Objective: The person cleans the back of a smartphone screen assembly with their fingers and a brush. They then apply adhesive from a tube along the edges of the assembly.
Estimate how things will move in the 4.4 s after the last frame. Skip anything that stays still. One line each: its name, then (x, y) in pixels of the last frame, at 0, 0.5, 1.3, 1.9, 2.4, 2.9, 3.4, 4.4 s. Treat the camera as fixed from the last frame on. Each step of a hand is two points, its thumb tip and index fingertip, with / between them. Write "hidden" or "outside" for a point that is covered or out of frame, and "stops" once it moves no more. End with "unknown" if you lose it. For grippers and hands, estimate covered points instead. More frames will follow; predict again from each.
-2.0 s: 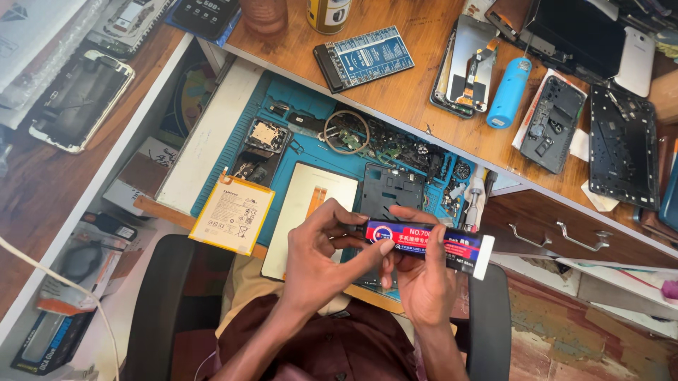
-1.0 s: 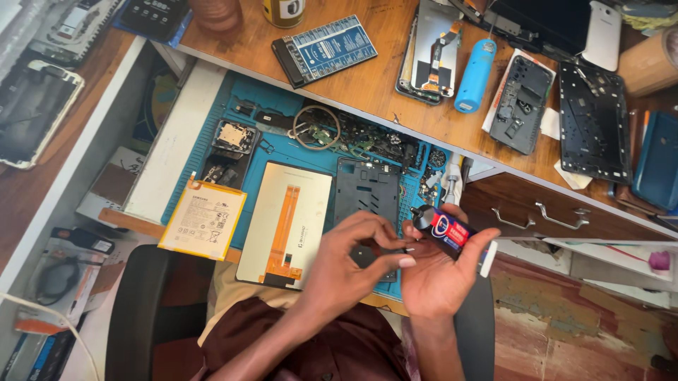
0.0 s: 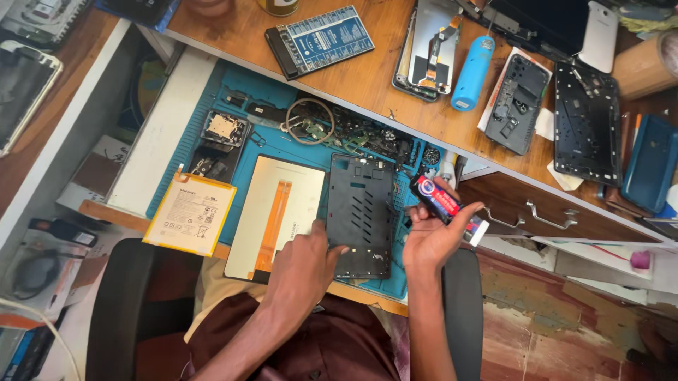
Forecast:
red and blue adhesive tube: (449, 207) (449, 216) (433, 206) (489, 237) (447, 281) (433, 283) (425, 284) (420, 287)
black slotted tablet frame: (360, 216) (368, 213) (328, 257) (229, 264) (261, 287) (253, 292) (238, 296) (239, 297)
left hand: (343, 250)/(317, 245) (354, 248)/(342, 235) (253, 172)/(290, 165) (159, 275)/(226, 117) (178, 279)/(320, 145) (155, 264)/(328, 153) (150, 287)/(325, 161) (144, 283)/(327, 159)
right hand: (483, 207)/(439, 184) (486, 217)/(443, 191) (472, 203)/(422, 186) (533, 238)/(469, 195) (482, 281)/(417, 201) (437, 271)/(406, 216) (427, 269)/(403, 216) (421, 268)/(405, 224)

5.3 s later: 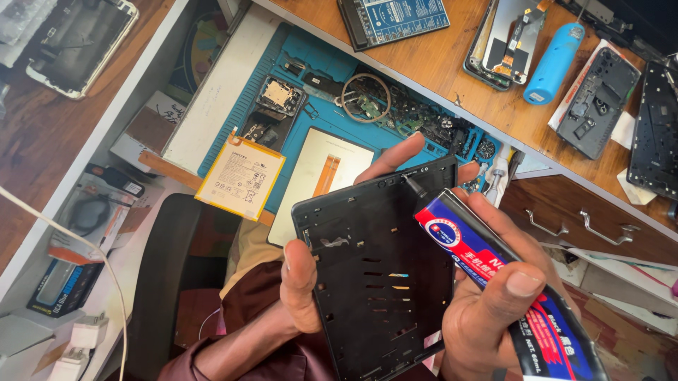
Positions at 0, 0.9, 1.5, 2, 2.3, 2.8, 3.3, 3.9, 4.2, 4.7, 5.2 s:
red and blue adhesive tube: (503, 286) (508, 285) (513, 284) (516, 281) (516, 281) (519, 285) (526, 282) (525, 281) (522, 282) (516, 283) (523, 283)
left hand: (282, 235)/(423, 137) (283, 245)/(422, 140) (291, 235)/(423, 140) (288, 240)/(421, 140) (285, 243)/(418, 138) (286, 251)/(421, 141) (278, 251)/(413, 141) (272, 255)/(409, 143) (269, 250)/(403, 142) (271, 248)/(407, 141) (277, 249)/(408, 143)
right hand: (528, 266)/(483, 218) (534, 269)/(485, 219) (536, 273)/(491, 218) (538, 269)/(494, 221) (538, 269)/(495, 219) (544, 271)/(502, 219) (549, 265)/(503, 216) (551, 262)/(509, 220) (546, 263)/(501, 217) (544, 261)/(498, 219) (552, 260)/(502, 218)

